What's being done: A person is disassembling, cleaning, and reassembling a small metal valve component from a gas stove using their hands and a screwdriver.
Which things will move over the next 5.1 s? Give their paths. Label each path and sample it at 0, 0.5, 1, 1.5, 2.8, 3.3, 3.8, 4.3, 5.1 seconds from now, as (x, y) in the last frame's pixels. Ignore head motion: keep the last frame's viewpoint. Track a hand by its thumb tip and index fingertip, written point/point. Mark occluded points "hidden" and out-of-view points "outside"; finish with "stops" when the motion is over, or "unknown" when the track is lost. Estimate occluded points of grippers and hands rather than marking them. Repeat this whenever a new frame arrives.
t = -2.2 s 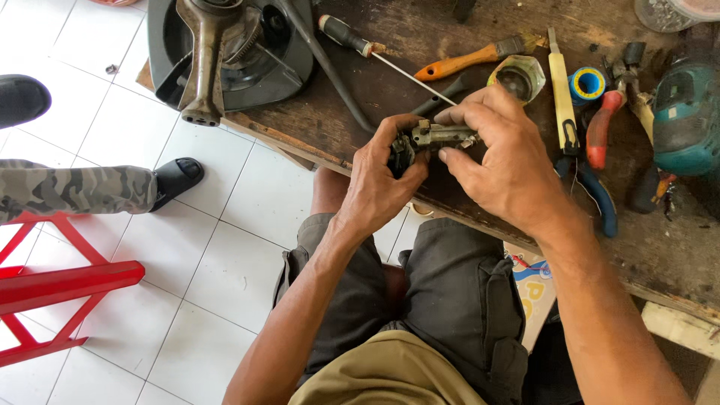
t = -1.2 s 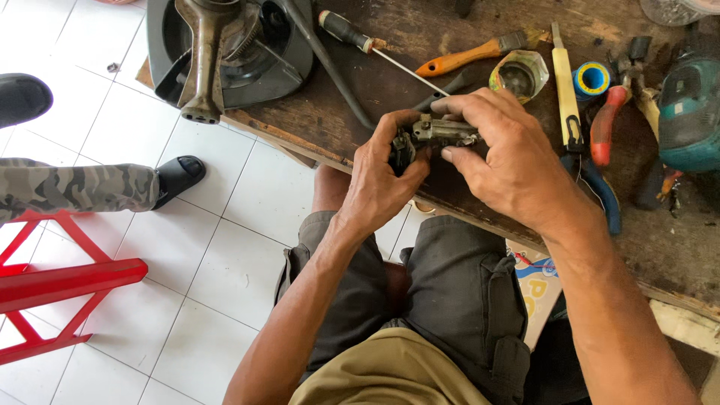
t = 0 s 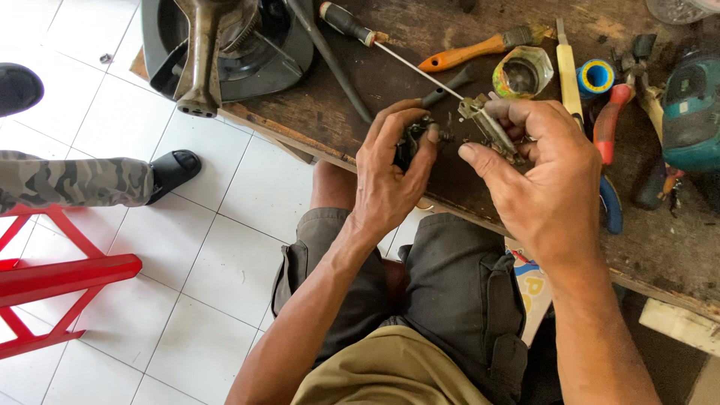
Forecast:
dark metal gas valve body: (414, 141) (413, 141) (408, 144) (409, 147) (411, 150) (407, 149) (400, 153) (399, 153) (405, 166)
silver metal igniter bracket with tube: (488, 127) (481, 134) (464, 124) (452, 132) (449, 134) (444, 140) (446, 146) (446, 143) (447, 155)
left hand: (432, 131)/(428, 114) (425, 129)/(418, 119) (424, 129)/(413, 125) (423, 134)/(416, 126) (430, 141)/(419, 114) (422, 146)/(420, 111) (419, 150)/(417, 126) (422, 152)/(416, 127) (424, 163)/(416, 134)
right hand: (467, 146)/(487, 112) (460, 155)/(478, 120) (449, 149)/(461, 117) (441, 155)/(446, 122) (441, 158)/(443, 128) (437, 166)/(435, 127) (435, 172)/(446, 133) (445, 169)/(448, 129) (458, 180)/(451, 140)

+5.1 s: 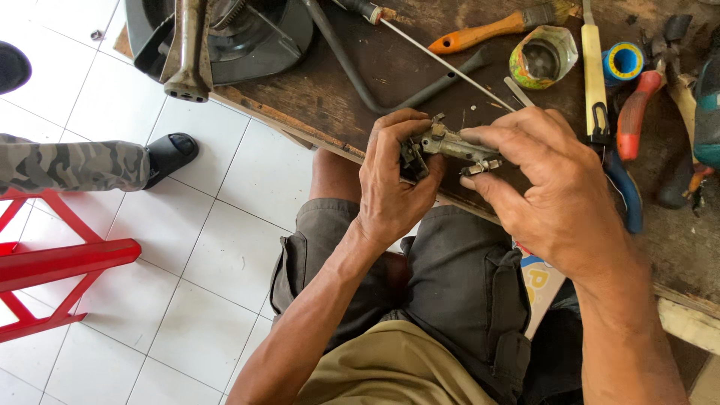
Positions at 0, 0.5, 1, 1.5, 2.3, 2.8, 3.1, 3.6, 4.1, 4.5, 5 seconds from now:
dark metal gas valve body: (413, 159) (413, 154) (412, 147) (411, 147) (398, 142) (406, 146) stops
silver metal igniter bracket with tube: (459, 149) (460, 145) (464, 137) (469, 135) (452, 127) (459, 133) stops
long screwdriver with black and white handle: (396, 30) (396, 30) (396, 30) (396, 30) (396, 30) (396, 30) (396, 30) (413, 31) (602, 43) (692, 44) (681, 47)
left hand: (433, 156)/(425, 125) (436, 151)/(425, 117) (434, 141)/(429, 124) (431, 142)/(428, 127) (418, 135)/(408, 122) (421, 140)/(415, 125) stops
right hand: (471, 176)/(465, 132) (471, 172)/(465, 129) (467, 166)/(468, 118) (483, 172)/(496, 105) (525, 135)/(525, 124) (539, 119)/(545, 115) (544, 121)/(537, 105) (507, 92)/(507, 66) (564, 68)/(570, 61) (590, 93)/(592, 80) (587, 94)/(592, 82)

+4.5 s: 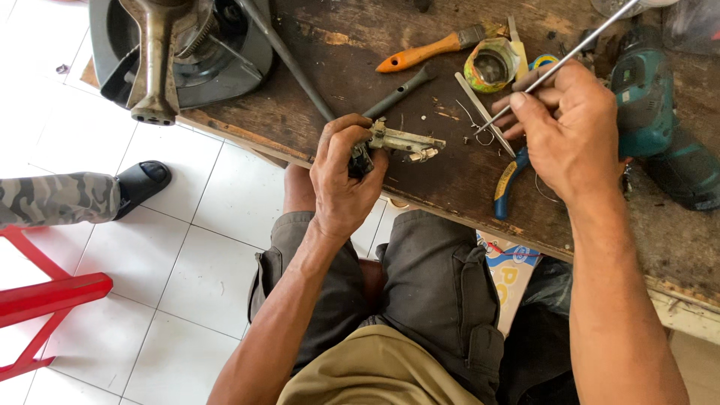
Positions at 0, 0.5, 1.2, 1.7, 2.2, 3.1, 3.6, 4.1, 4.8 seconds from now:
long screwdriver with black and white handle: (574, 53) (567, 56) (575, 62) (571, 60) (572, 64) (598, 86) (561, 78) (429, 65) (402, 64)
tiny metal screw: (467, 139) (467, 139) (467, 139) (467, 139) (463, 152) (465, 163) (436, 134) (373, 142) hidden
right hand: (514, 98)/(515, 87) (513, 99)/(515, 88) (511, 107)/(518, 103) (509, 102)/(520, 104) (501, 116)/(507, 109) (499, 140)/(504, 131) (503, 89)/(513, 80) (391, 102)/(394, 94) (371, 99)/(387, 92)

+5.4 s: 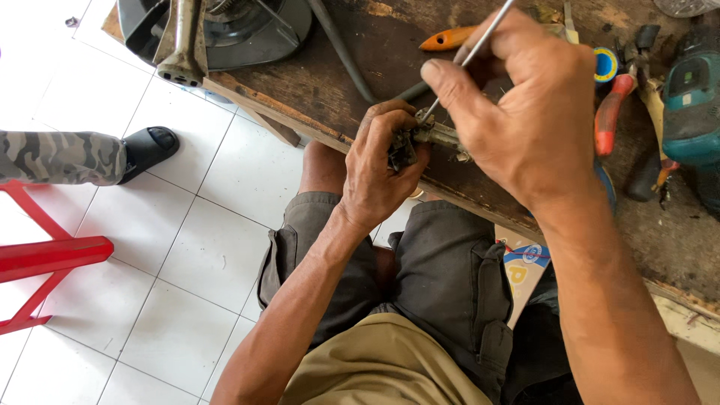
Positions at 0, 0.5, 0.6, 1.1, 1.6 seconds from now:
dark metal gas valve body: (403, 149) (401, 148) (401, 147) (402, 144) (382, 132)
long screwdriver with black and white handle: (486, 35) (498, 36) (507, 43) (522, 38) (697, 29)
left hand: (417, 146)/(412, 124) (416, 144)/(409, 124) (418, 142)/(409, 121) (418, 141)/(411, 118) (407, 130)/(396, 104)
right hand: (430, 60)/(442, 54) (415, 66)/(443, 83) (442, 69)/(437, 50) (455, 67)/(444, 43) (582, 39)/outside

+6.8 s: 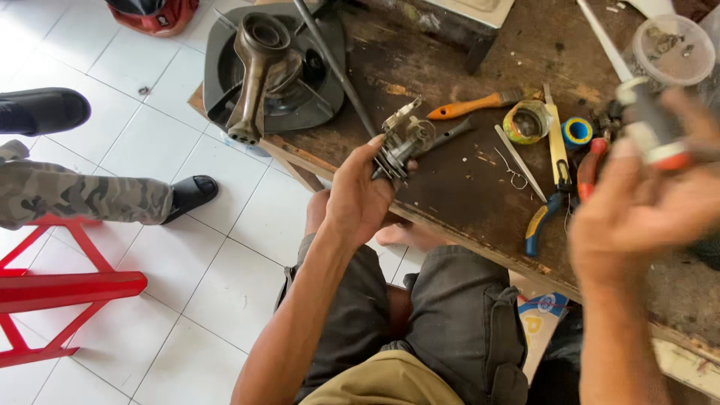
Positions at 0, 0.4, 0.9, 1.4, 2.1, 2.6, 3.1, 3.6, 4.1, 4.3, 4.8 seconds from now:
dark metal gas valve body: (395, 158) (386, 159) (394, 157) (407, 201) (402, 213) (405, 217) (401, 215) (410, 198) (411, 199) (412, 199) (415, 187)
silver metal igniter bracket with tube: (402, 117) (389, 114) (381, 120) (387, 185) (404, 201) (410, 206) (406, 199) (391, 185) (389, 190) (390, 191) (397, 163)
long screwdriver with black and white handle: (628, 81) (498, 118) (486, 118) stops
left hand: (379, 141)/(399, 136) (363, 144)/(385, 131) (373, 162)/(379, 146) (390, 193)/(394, 175) (397, 202)/(410, 190) (402, 209)/(413, 198) (403, 204)/(410, 196) (402, 188)/(397, 185) (406, 195)/(402, 188) (409, 199)/(406, 187) (405, 181)/(405, 175)
right hand: (643, 144)/(668, 112) (486, 164)/(492, 157) (418, 211)/(430, 190) (432, 192)/(430, 170) (431, 224)/(427, 183) (424, 229)/(422, 198) (426, 221)/(423, 193) (436, 196)/(436, 189) (417, 200)/(430, 184) (417, 200)/(429, 185) (424, 196)/(439, 168)

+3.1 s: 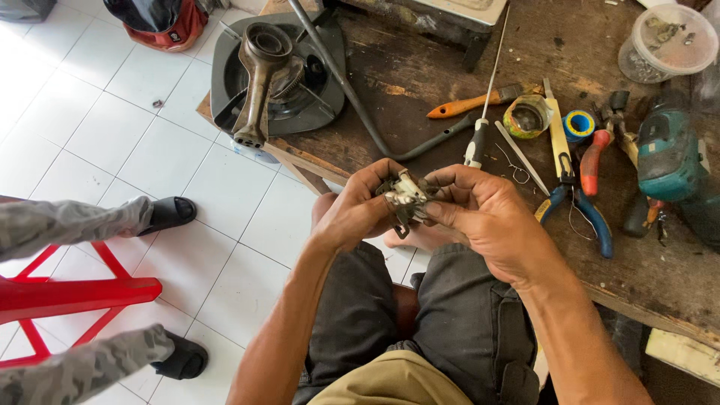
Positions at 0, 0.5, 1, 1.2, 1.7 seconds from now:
dark metal gas valve body: (404, 206) (412, 190) (414, 191) (415, 191) (417, 179)
silver metal igniter bracket with tube: (408, 190) (393, 177) (392, 182) (393, 183) (399, 156)
left hand: (406, 195)/(412, 187) (404, 179)/(400, 177) (409, 188)/(405, 180) (412, 192)/(409, 180) (408, 173)/(408, 168)
right hand: (428, 211)/(425, 184) (437, 186)/(438, 179) (419, 191)/(432, 174) (419, 191)/(431, 176) (426, 187)/(441, 160)

